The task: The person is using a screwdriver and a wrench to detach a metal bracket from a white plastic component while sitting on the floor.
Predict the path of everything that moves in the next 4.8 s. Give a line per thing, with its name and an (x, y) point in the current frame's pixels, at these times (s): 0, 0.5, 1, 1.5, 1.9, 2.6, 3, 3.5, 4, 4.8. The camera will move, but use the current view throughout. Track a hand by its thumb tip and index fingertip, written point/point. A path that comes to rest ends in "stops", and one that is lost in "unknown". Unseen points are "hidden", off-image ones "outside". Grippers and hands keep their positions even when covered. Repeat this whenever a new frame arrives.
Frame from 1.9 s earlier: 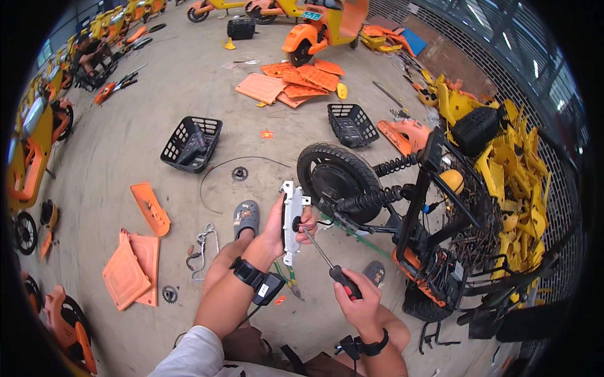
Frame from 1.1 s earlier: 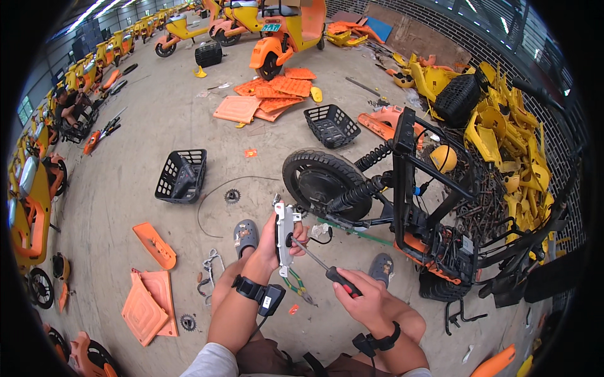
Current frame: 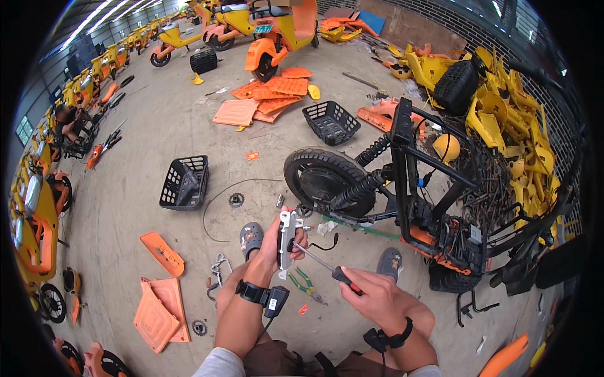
white plastic lamp housing with black wire: (286, 243) (291, 244) (294, 243) (293, 242) (293, 243) (288, 236) (295, 228) (280, 229) (275, 309) (302, 316)
screwdriver with black and red handle: (337, 272) (339, 273) (339, 272) (338, 271) (338, 271) (333, 267) (370, 305) (333, 371) (309, 353) (352, 351)
left hand: (280, 206)/(292, 245) (287, 208)/(296, 244) (292, 208)/(299, 240) (289, 208)/(299, 238) (290, 208)/(300, 239) (281, 204)/(293, 234) (284, 206)/(300, 209) (285, 215)/(285, 216) (274, 304)/(286, 299) (297, 313)/(315, 321)
right hand: (345, 284)/(346, 268) (346, 284)/(347, 269) (344, 283)/(348, 267) (343, 282)/(347, 267) (343, 281)/(346, 268) (338, 278)/(340, 264) (381, 312)/(369, 311) outside/(332, 368) (327, 361)/(312, 347) (366, 367)/(361, 356)

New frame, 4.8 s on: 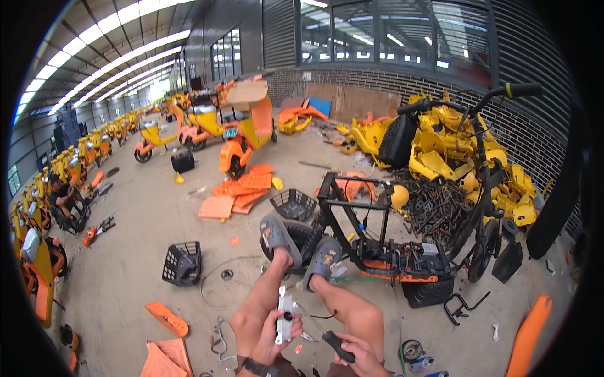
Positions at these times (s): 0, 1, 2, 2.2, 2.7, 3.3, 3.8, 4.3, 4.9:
screwdriver with black and red handle: (327, 336) (342, 323) (333, 325) (330, 322) (330, 323) (327, 323) (320, 322) (319, 320) (326, 326)
left hand: (281, 313)/(295, 319) (283, 307)/(303, 303) (286, 308)/(304, 308) (283, 309)/(301, 308) (283, 309)/(300, 310) (279, 308)/(298, 308) (280, 308)/(298, 307) (284, 309)/(301, 311) (280, 310)/(295, 315)
right hand: (343, 345)/(337, 340) (364, 313)/(387, 297) (358, 311)/(373, 297) (357, 313)/(369, 299) (357, 317)/(371, 302) (354, 320)/(370, 307) (341, 333)/(357, 314) (337, 327)/(353, 311) (351, 316)/(364, 301)

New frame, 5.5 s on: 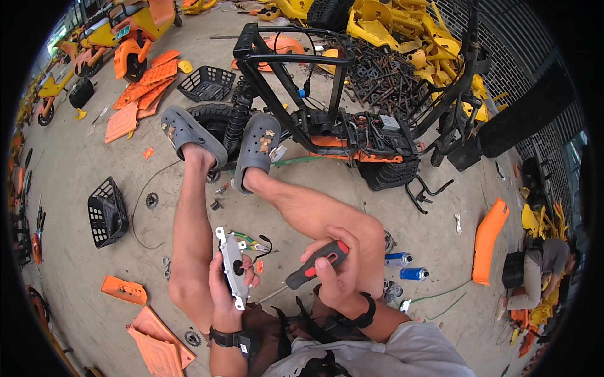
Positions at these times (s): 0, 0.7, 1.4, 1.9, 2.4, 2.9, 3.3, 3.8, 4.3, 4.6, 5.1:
screwdriver with black and red handle: (293, 281) (303, 265) (293, 267) (292, 268) (290, 271) (292, 275) (296, 266) (291, 270) (286, 276) (286, 277) (299, 259)
left hand: (216, 252)/(239, 252) (214, 254)/(245, 243) (214, 256)/(247, 245) (214, 256)/(247, 245) (213, 256)/(247, 245) (220, 256)/(253, 247) (207, 257)/(239, 248) (208, 257)/(240, 246) (209, 257)/(240, 247) (209, 256)/(241, 245) (200, 256)/(230, 243)
right hand: (318, 259)/(330, 226) (350, 258)/(366, 224) (335, 267)/(354, 238) (332, 269)/(352, 240) (327, 270)/(350, 248) (327, 280)/(349, 257) (339, 260)/(353, 242) (332, 268)/(349, 247) (322, 284)/(344, 259) (318, 285)/(343, 262) (340, 254)/(355, 238)

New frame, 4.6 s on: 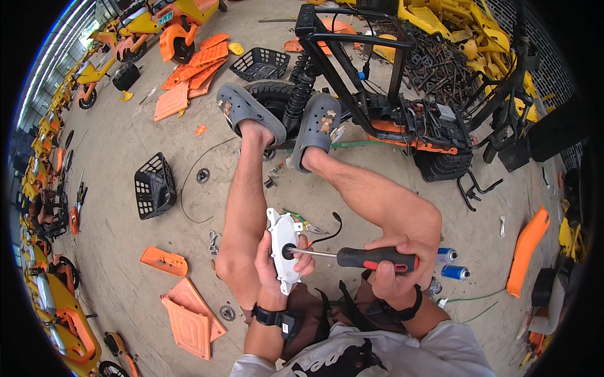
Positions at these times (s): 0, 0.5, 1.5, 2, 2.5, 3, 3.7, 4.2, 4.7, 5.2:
white plastic lamp housing with black wire: (285, 250) (278, 248) (280, 249) (275, 249) (278, 247) (293, 241) (302, 233) stops
screwdriver with black and red handle: (345, 257) (358, 241) (344, 252) (349, 246) (344, 248) (350, 238) (353, 226) (352, 216) (395, 185) (408, 189)
left hand: (264, 232)/(298, 222) (255, 231)/(288, 220) (257, 232)/(291, 219) (251, 232)/(286, 217) (255, 230)/(289, 219) (283, 224)/(309, 231) (303, 227)/(309, 218) (315, 232)/(311, 215) stops
right hand: (376, 269)/(403, 247) (400, 239)/(415, 224) (377, 251)/(400, 233) (386, 244)/(404, 227) (380, 249)/(399, 230) (385, 236)/(398, 215) (392, 225)/(400, 211) (388, 228)/(393, 217) (405, 228)/(420, 199) (396, 229)/(392, 210)

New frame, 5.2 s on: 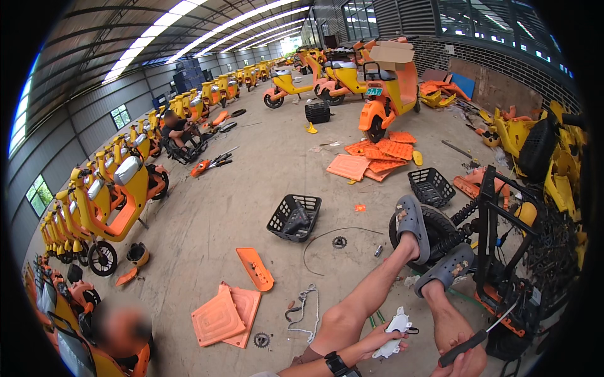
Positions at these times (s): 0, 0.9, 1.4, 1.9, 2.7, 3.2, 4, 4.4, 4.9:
screwdriver with black and red handle: (482, 335) (475, 349) (490, 366) (494, 374) (480, 368) (466, 358) (425, 351) stops
right hand: (458, 358)/(465, 344) (456, 358)/(470, 343) (480, 361)/(486, 349) (487, 370)/(491, 354) (460, 366)/(473, 357) (447, 365)/(451, 357) (411, 360)/(403, 361) stops

